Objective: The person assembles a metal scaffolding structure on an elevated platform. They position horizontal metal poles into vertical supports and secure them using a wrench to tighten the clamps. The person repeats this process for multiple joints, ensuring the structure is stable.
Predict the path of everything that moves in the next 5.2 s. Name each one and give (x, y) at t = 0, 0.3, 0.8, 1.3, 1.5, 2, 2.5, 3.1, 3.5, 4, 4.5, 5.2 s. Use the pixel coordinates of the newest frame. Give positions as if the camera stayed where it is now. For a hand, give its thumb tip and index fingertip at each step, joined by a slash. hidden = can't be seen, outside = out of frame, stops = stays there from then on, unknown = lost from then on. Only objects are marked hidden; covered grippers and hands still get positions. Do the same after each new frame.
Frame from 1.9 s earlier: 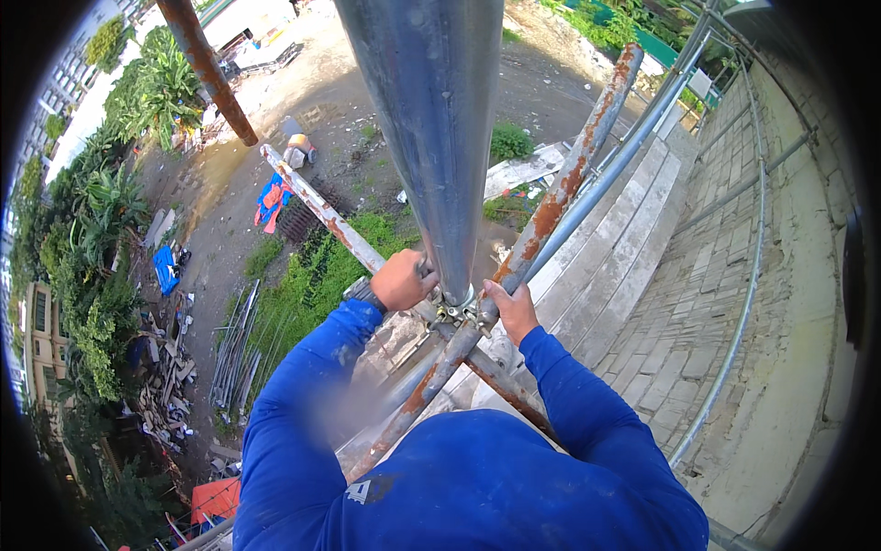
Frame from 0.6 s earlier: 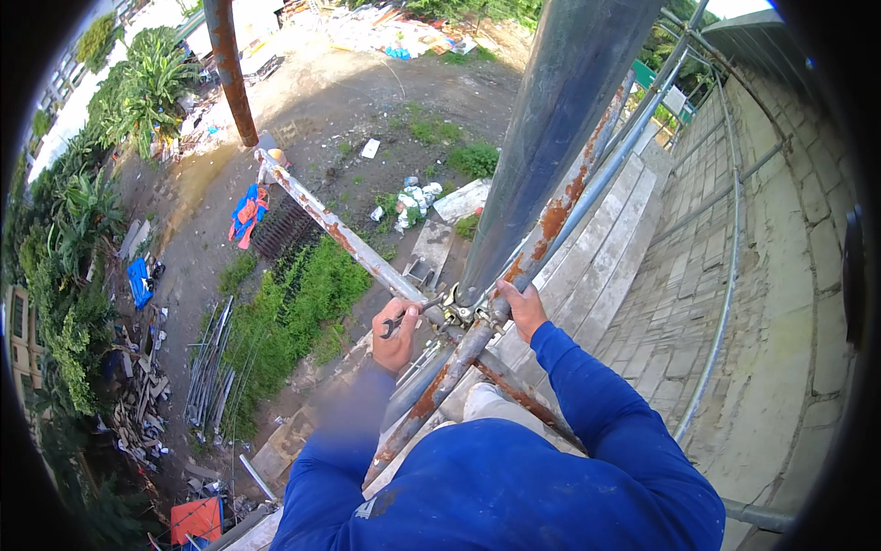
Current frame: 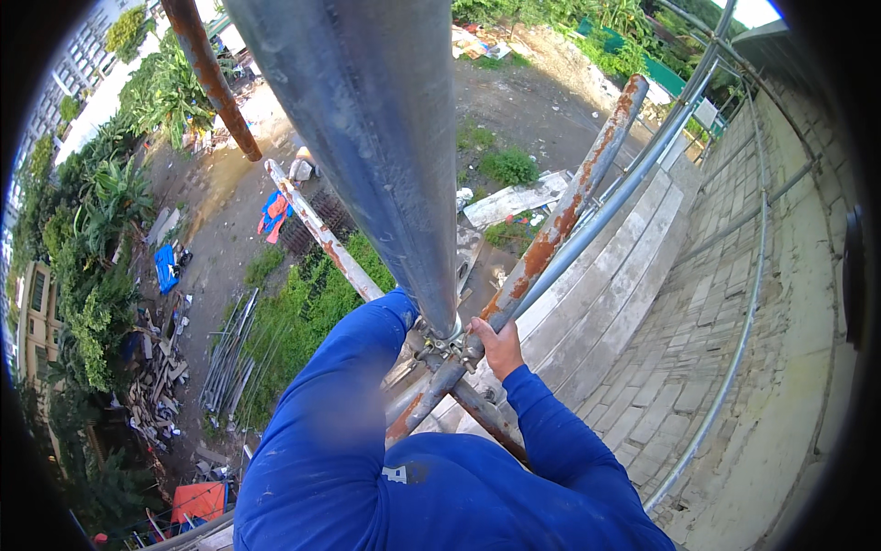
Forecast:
rusty metal scaffold pole: (450, 373) (454, 371) (449, 377) (436, 391) (419, 409) (446, 403) (427, 418) (414, 414) (394, 425) (423, 408) stops
small metal wrench: (400, 329) (407, 322) (418, 313) (379, 346) (319, 454) (344, 478) (364, 497) (343, 491) (345, 490) stops
brass-coloured scaffold clamp: (452, 346) (452, 346) (452, 346) (452, 346) (452, 346) (452, 346) (452, 346) (452, 346) (452, 346) (484, 317) (493, 309) (501, 298)
left hand: (440, 289)/(437, 286) (432, 286)/(431, 285) (432, 318)/(434, 320) (388, 356)/(386, 371) (331, 444)/(338, 455) (356, 481)/(370, 475) (334, 491)/(343, 485) (306, 486)/(316, 481) stops
right hand: (473, 320)/(479, 309) (478, 320)/(483, 313) (483, 311)/(487, 308) (487, 307)/(492, 302) (491, 307)/(495, 303) (516, 295)/(517, 291) (518, 297)/(518, 295) (509, 302)/(517, 311) (439, 360)/(454, 352) (443, 326)/(450, 292) (452, 312)/(460, 293) (466, 295)/(469, 286)

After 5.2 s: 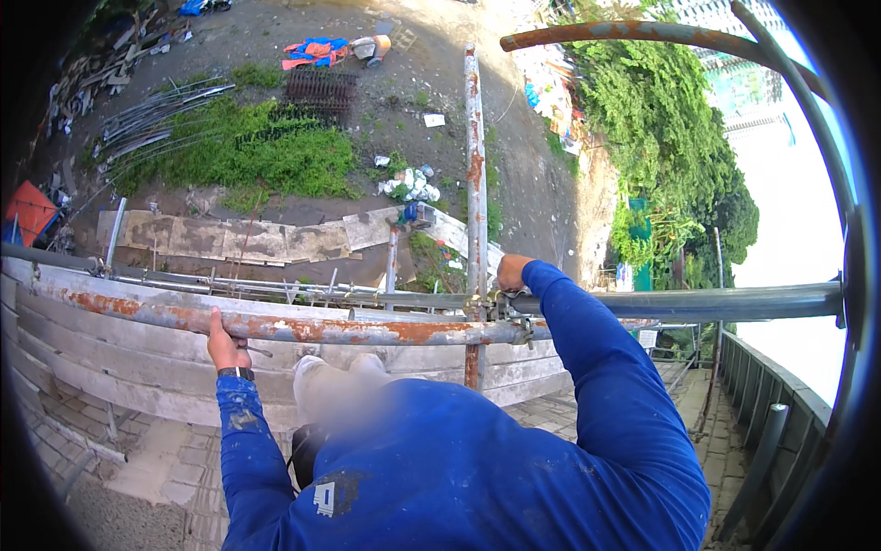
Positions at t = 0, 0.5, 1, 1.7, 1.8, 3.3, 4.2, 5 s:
rusty metal scaffold pole: (403, 333) (403, 335) (402, 335) (323, 339) (325, 337) (294, 350) (275, 339) (302, 289)
brass-coloured scaffold clamp: (511, 310) (511, 310) (512, 308) (492, 303) (491, 299) (479, 320) (393, 311) (392, 261)
left hand: (213, 308)/(222, 310) (213, 307)/(223, 310) (216, 315)/(226, 317) (235, 317)/(244, 324) (236, 317)/(245, 324) (171, 317)/(177, 317) (114, 299)/(124, 304) (128, 263)/(132, 275)
right hand: (503, 287)/(508, 283) (501, 290)/(509, 282) (500, 296)/(503, 286) (459, 353)/(466, 328) (458, 353)/(467, 328) (422, 374)/(423, 348) (325, 349)/(324, 336) (305, 369)/(313, 349)

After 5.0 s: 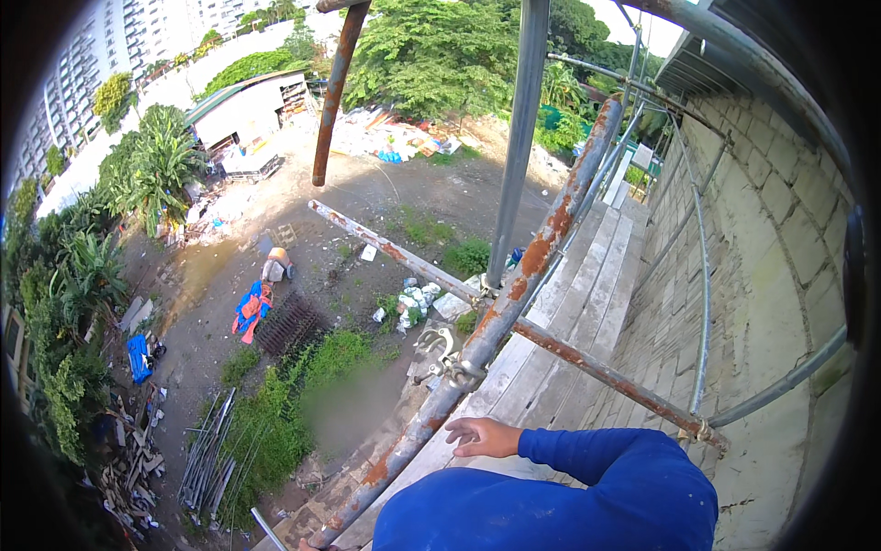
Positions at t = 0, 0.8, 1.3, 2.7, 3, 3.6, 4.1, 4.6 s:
rusty metal scaffold pole: (420, 431) (373, 503) (353, 518) (167, 512) hidden outside outside outside
brass-coloured scaffold clamp: (443, 354) (399, 426) (353, 466) hidden hidden hidden hidden hidden
left hand: (302, 534)/(314, 537) outside outside outside outside outside (326, 537)/(312, 536) (338, 543)/(330, 540)
right hand: (453, 453)/(448, 441) (380, 538)/(335, 527) outside unknown

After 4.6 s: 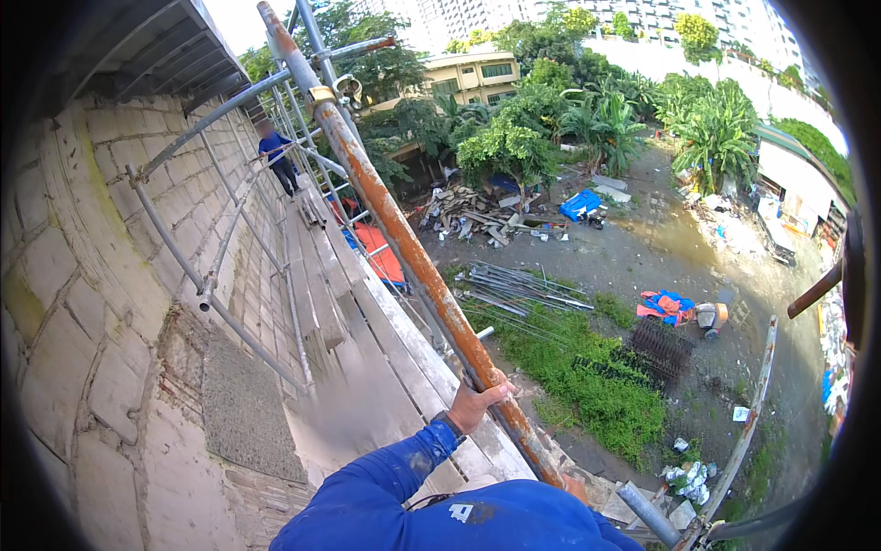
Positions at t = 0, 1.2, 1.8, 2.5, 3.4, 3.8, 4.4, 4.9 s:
rusty metal scaffold pole: (465, 337) (472, 450) (491, 448) (458, 426) (486, 482) (487, 473) (497, 472) (495, 473)
small metal wrench: hidden hidden hidden (421, 406) (432, 440) (433, 426) stops
brass-coloured scaffold clamp: (337, 94) hidden hidden hidden outside outside (603, 540) (600, 548)
left hand: (505, 389)/(507, 383) (455, 426)/(462, 423) (405, 341)/(413, 348) (434, 379)/(428, 387) (445, 414)/(445, 425) (445, 402)/(447, 410) stops
right hand: (547, 487)/(556, 477) (535, 521)/(542, 507) (533, 519)/(552, 491) (540, 538)/(556, 532) (497, 495)/(505, 491) (507, 480)/(514, 474) (605, 536)/(607, 541) (601, 542)/(611, 544)

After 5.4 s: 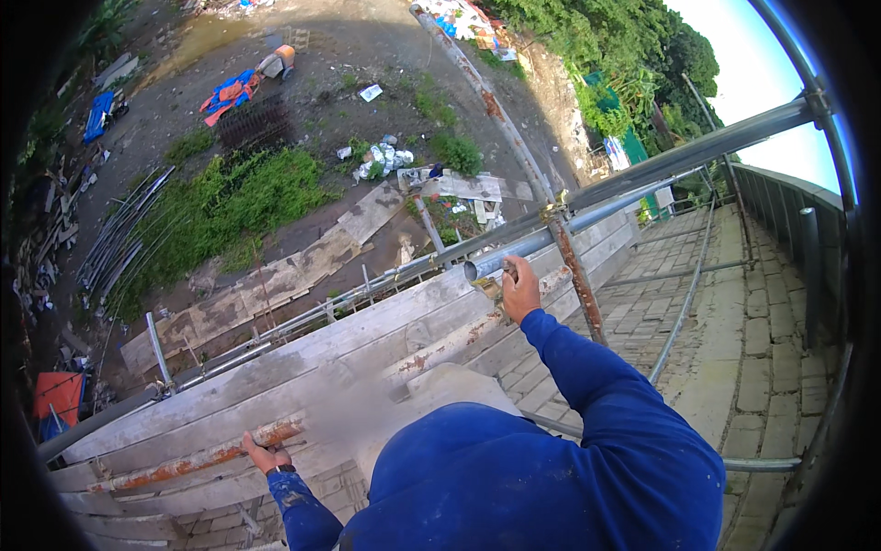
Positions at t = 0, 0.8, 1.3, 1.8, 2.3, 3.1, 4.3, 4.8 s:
rusty metal scaffold pole: (361, 391) (373, 363) (372, 360) (385, 353) (373, 359) (394, 353) (407, 342) (404, 348)
small metal wrench: (279, 446) (273, 432) (259, 437) (271, 427) (278, 422) (282, 426) (295, 414) (305, 414)
brass-coloured scaffold clamp: (494, 293) (502, 272) (503, 266) (511, 264) (515, 261) (523, 262) (536, 256) (531, 253)
left hand: (242, 434)/(248, 429) (227, 418)/(233, 414) (217, 424)/(221, 417) (223, 414)/(225, 409) (235, 409)/(238, 403) (235, 413)/(239, 407) (249, 402)/(250, 397) (255, 405)/(258, 399)
right hand: (507, 278)/(507, 260) (503, 256)/(502, 240) (506, 256)/(506, 238) (512, 251)/(512, 237) (517, 247)/(517, 235) (515, 241)/(513, 236) (537, 232)/(533, 228) (506, 229)/(493, 232)

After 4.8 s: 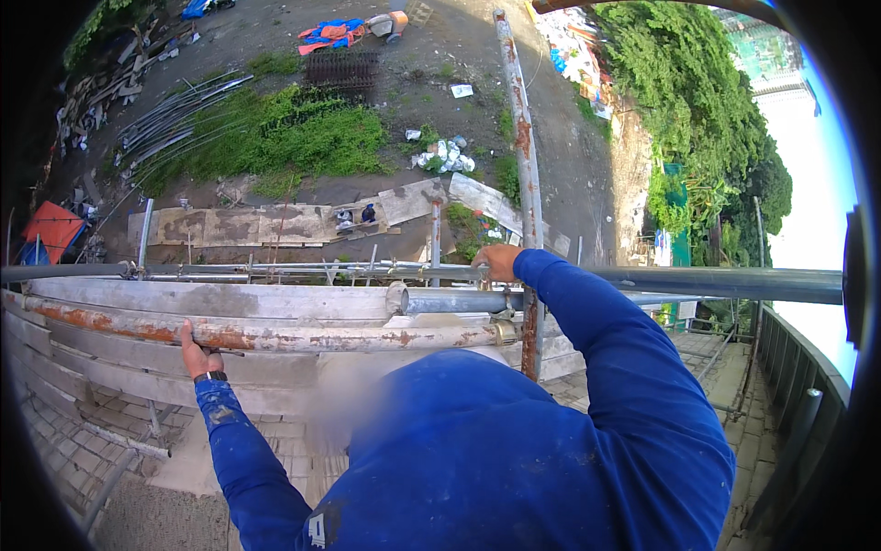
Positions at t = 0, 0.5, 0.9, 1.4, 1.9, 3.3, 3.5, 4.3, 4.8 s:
right hand: (488, 272)/(475, 269) (506, 280)/(496, 280) (513, 287)/(509, 282) (522, 294)/(516, 287) (526, 290)/(521, 280) (526, 304)/(519, 296) (528, 294)/(524, 289) (528, 302)/(523, 294) (532, 301)/(525, 295)

